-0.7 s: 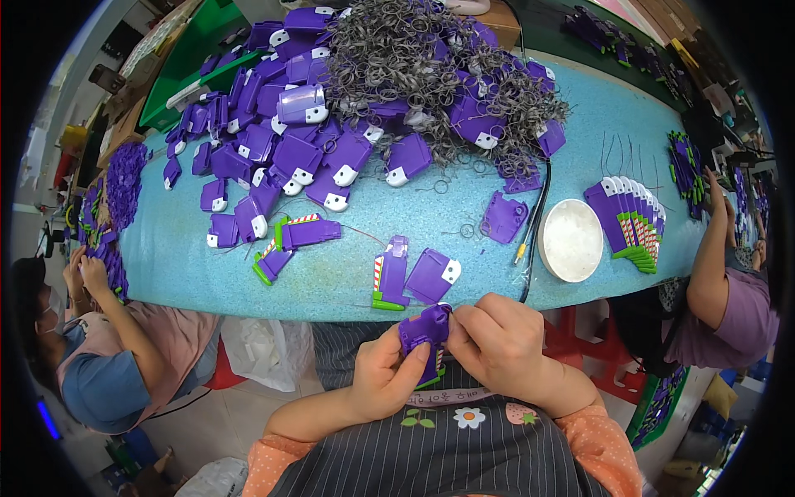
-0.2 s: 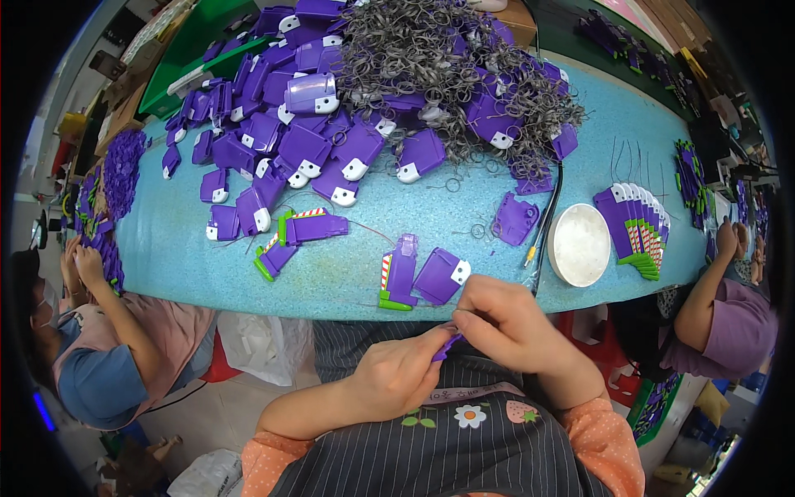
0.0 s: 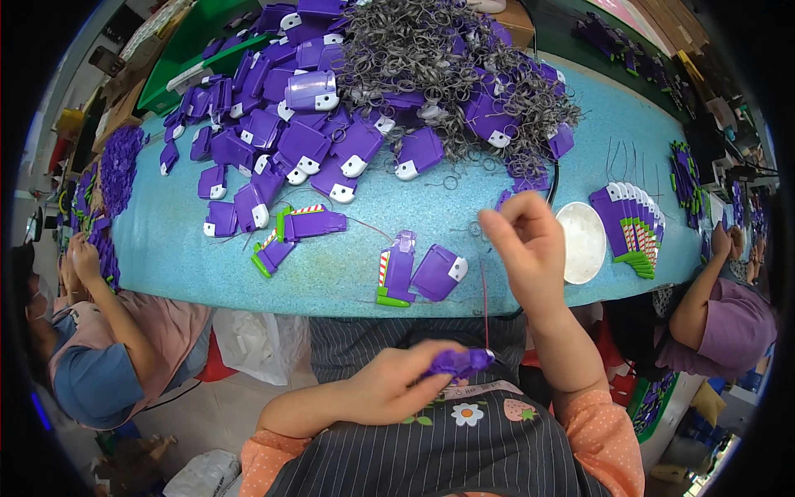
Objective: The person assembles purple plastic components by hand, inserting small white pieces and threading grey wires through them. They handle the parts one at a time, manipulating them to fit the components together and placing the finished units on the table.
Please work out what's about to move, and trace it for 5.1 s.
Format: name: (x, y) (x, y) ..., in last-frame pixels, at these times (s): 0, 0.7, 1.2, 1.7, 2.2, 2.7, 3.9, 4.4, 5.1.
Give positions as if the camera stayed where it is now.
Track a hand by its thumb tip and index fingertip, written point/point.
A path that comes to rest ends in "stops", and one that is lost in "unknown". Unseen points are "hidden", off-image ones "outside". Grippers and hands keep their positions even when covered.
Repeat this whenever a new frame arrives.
purple toy wing assembly with green tip and wire: (457, 363) (447, 324) (431, 325) (417, 337) (426, 327) (466, 335) (427, 364) (435, 371) (441, 371)
purple cover with white corner: (439, 272) (439, 272) (439, 272) (439, 272) (439, 272) (439, 272) (472, 341) (441, 351) (447, 356)
small metal torsion spring: (494, 228) (494, 228) (494, 228) (520, 232) (580, 259) (523, 318) (441, 328) hidden hidden
left hand: (441, 379)/(460, 352) (438, 335)/(437, 307) (429, 335)/(436, 303) (411, 337)/(414, 305) (417, 331)/(425, 302) (460, 345)/(474, 307) (428, 374)/(435, 332) (442, 375)/(449, 340) (438, 367)/(443, 342)
right hand: (478, 234)/(491, 232) (461, 317)/(447, 295) (443, 327)/(440, 313) (531, 235)/(532, 232) (590, 268)/(594, 265) (530, 321)/(532, 315) (483, 326)/(483, 307) (453, 345)/(446, 319) (459, 356)/(471, 344)

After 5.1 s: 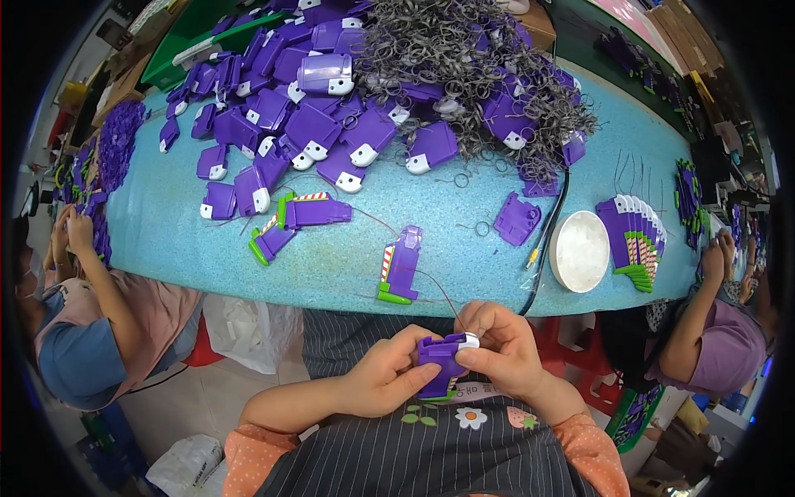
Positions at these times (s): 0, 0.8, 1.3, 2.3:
purple toy wing assembly with green tip and wire: (441, 370) (431, 331) (474, 341) (621, 228)
purple cover with white corner: (447, 355) (427, 323) (478, 338) (616, 212)
left hand: (437, 367)/(443, 341) (426, 331)/(425, 306) (460, 341)/(464, 330) (442, 303)/(468, 273)
right hand: (460, 356)/(472, 344) (453, 357)/(460, 348) (458, 345)/(448, 318) (527, 322)/(550, 245)

